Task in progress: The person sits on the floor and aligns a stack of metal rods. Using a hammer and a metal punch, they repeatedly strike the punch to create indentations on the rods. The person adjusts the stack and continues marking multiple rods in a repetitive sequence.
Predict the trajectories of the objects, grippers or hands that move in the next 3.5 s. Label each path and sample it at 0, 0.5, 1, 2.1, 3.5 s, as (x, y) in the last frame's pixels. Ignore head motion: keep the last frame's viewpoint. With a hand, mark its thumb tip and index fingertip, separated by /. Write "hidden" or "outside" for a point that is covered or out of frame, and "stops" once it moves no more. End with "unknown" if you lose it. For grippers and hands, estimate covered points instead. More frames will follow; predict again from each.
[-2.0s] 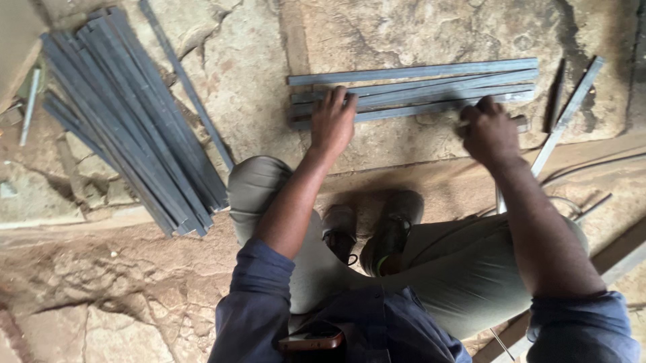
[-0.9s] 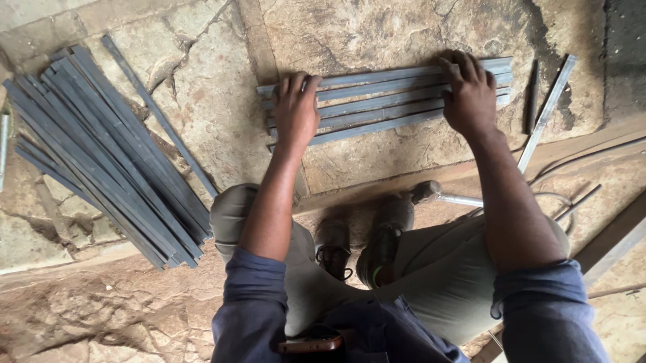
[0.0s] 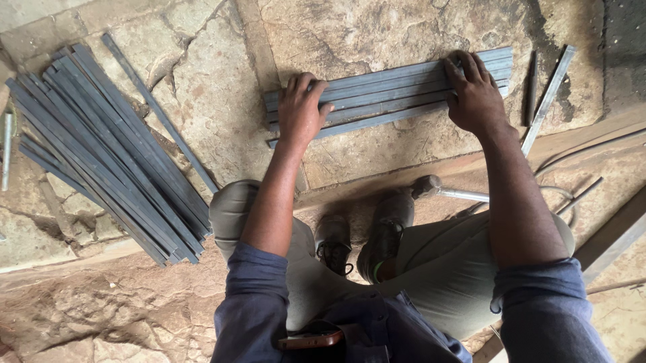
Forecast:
row of flat steel bars: (389, 96) (390, 93) (391, 92) (390, 85) (399, 83)
left hand: (333, 108)/(324, 85) (337, 108)/(323, 82) (339, 120)/(334, 108) (345, 129)/(338, 124) (347, 124)/(336, 70)
right hand: (449, 95)/(446, 56) (440, 103)/(440, 88) (441, 96)/(442, 89) (428, 112)/(429, 92) (425, 110)/(438, 53)

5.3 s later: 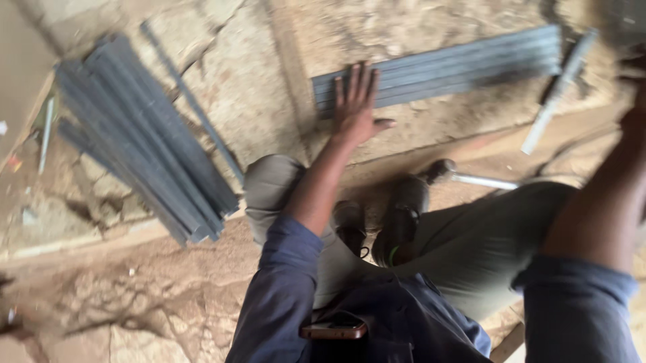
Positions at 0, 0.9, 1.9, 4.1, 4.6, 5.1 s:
row of flat steel bars: (436, 72) (436, 42) stops
metal-handled hammer: (467, 178) (467, 178) (467, 178) (429, 116) (424, 133) (427, 131)
metal punch: (550, 87) (578, 42) (383, 132) (280, 57) (287, 53) (292, 53)
left hand: (395, 127)/(374, 69) (386, 149)/(359, 105) (381, 131)/(380, 132) (288, 55)/(271, 53) (303, 54)/(292, 52) (305, 56)/(295, 50)
right hand: (619, 58)/(636, 45) (568, 59)/(562, 62) (567, 78)/(562, 61) (399, 97)/(403, 108) (380, 142)/(392, 130) (389, 137)/(395, 119)

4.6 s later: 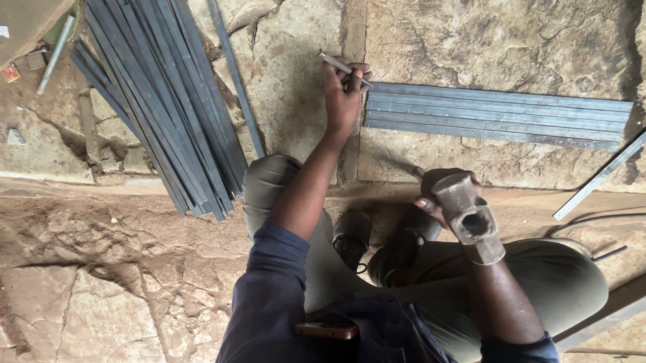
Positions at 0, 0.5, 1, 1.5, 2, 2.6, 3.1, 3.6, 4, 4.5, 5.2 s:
metal-handled hammer: (451, 197) (458, 201) (458, 204) (459, 203) (471, 163) (613, 153) (432, 173) (417, 180) stops
metal punch: (344, 68) (348, 69) (350, 71) (358, 67) (379, 66) (392, 76) (345, 58) (354, 68) (354, 68) (356, 67) (363, 66)
left hand: (358, 70)/(347, 62) (360, 72)/(351, 62) (361, 72)/(352, 64) (369, 72)/(367, 63) (386, 74)/(387, 67) (391, 81)/(395, 67) (361, 62)/(354, 52) (366, 71)/(363, 63) (366, 72)/(361, 63) (369, 73)/(365, 63) (374, 73)/(373, 64)
right hand: (410, 203)/(426, 193) (425, 211)/(435, 189) (415, 208)/(432, 199) (418, 206)/(433, 199) (442, 172)/(453, 180) (545, 147)/(513, 141) (412, 188)/(418, 201) (399, 189)/(401, 196) stops

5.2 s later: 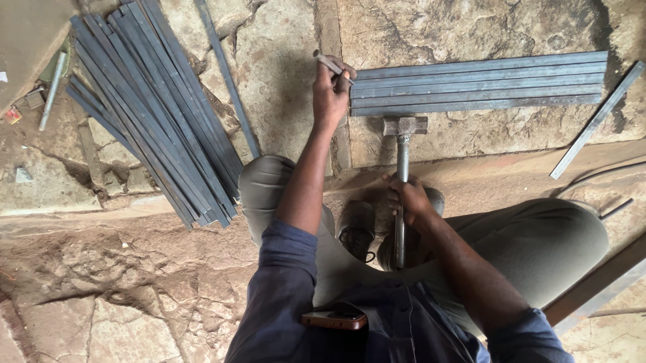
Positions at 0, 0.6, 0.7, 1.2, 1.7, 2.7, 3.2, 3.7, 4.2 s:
metal-handled hammer: (403, 168) (404, 167) (404, 167) (405, 167) (405, 166) (418, 130) (413, 162) stops
metal punch: (333, 68) (331, 67) (331, 67) (333, 65) (345, 64) (336, 62) (319, 74) stops
left hand: (345, 72)/(343, 64) (343, 71)/(338, 63) (343, 71)/(338, 63) (344, 70)/(340, 63) (356, 73)/(353, 63) (348, 68)/(343, 56) (329, 74)/(322, 67) (333, 76)/(325, 67) (334, 77)/(330, 68)
right hand: (384, 177)/(392, 185) (386, 176)/(393, 184) (386, 175)/(394, 183) (387, 175)/(396, 182) (389, 174)/(397, 183) (402, 148)/(410, 160) (395, 159)/(401, 172) stops

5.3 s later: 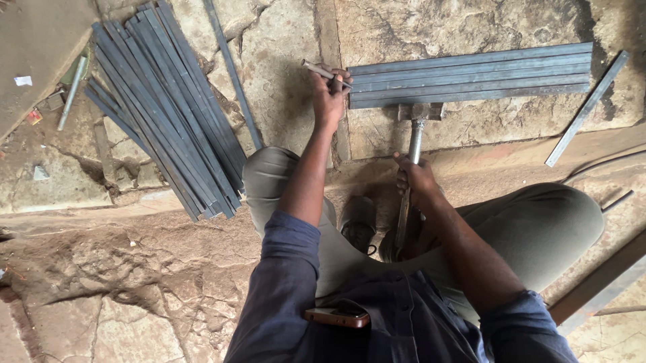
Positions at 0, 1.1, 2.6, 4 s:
metal punch: (327, 75) (345, 71) (318, 91) (320, 89)
left hand: (338, 76)/(332, 68) (352, 78)/(351, 74) (328, 90)/(320, 84) (332, 89)/(322, 82)

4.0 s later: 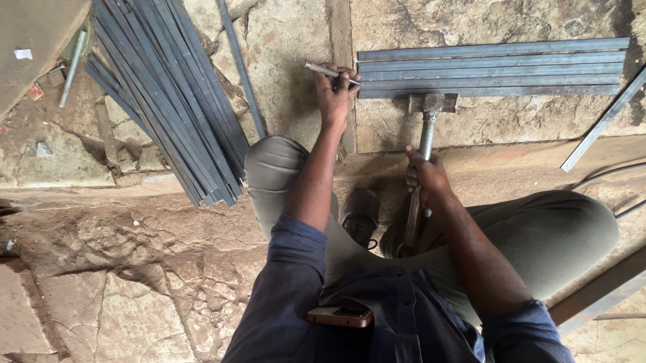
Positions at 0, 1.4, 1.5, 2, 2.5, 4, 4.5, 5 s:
metal-handled hammer: (425, 148) (422, 133) (426, 146) (427, 150) (428, 150) (427, 146) (596, 138) (427, 149)
metal punch: (332, 74) (342, 68) (331, 70) (331, 80) (332, 80) (339, 70) (363, 74) (334, 69)
left hand: (345, 75)/(335, 67) (354, 71)/(352, 66) (344, 69)/(339, 65) (342, 80)/(334, 74) (345, 82)/(335, 74) (353, 73)/(347, 65) (371, 77)/(368, 72) (349, 70)/(341, 65)
right hand: (407, 147)/(415, 163) (401, 147)/(414, 157) (405, 150)/(415, 159) (407, 152)/(414, 164) (406, 152)/(416, 165) (407, 148)/(410, 154) (594, 168)/(509, 134) (408, 159)/(410, 165)

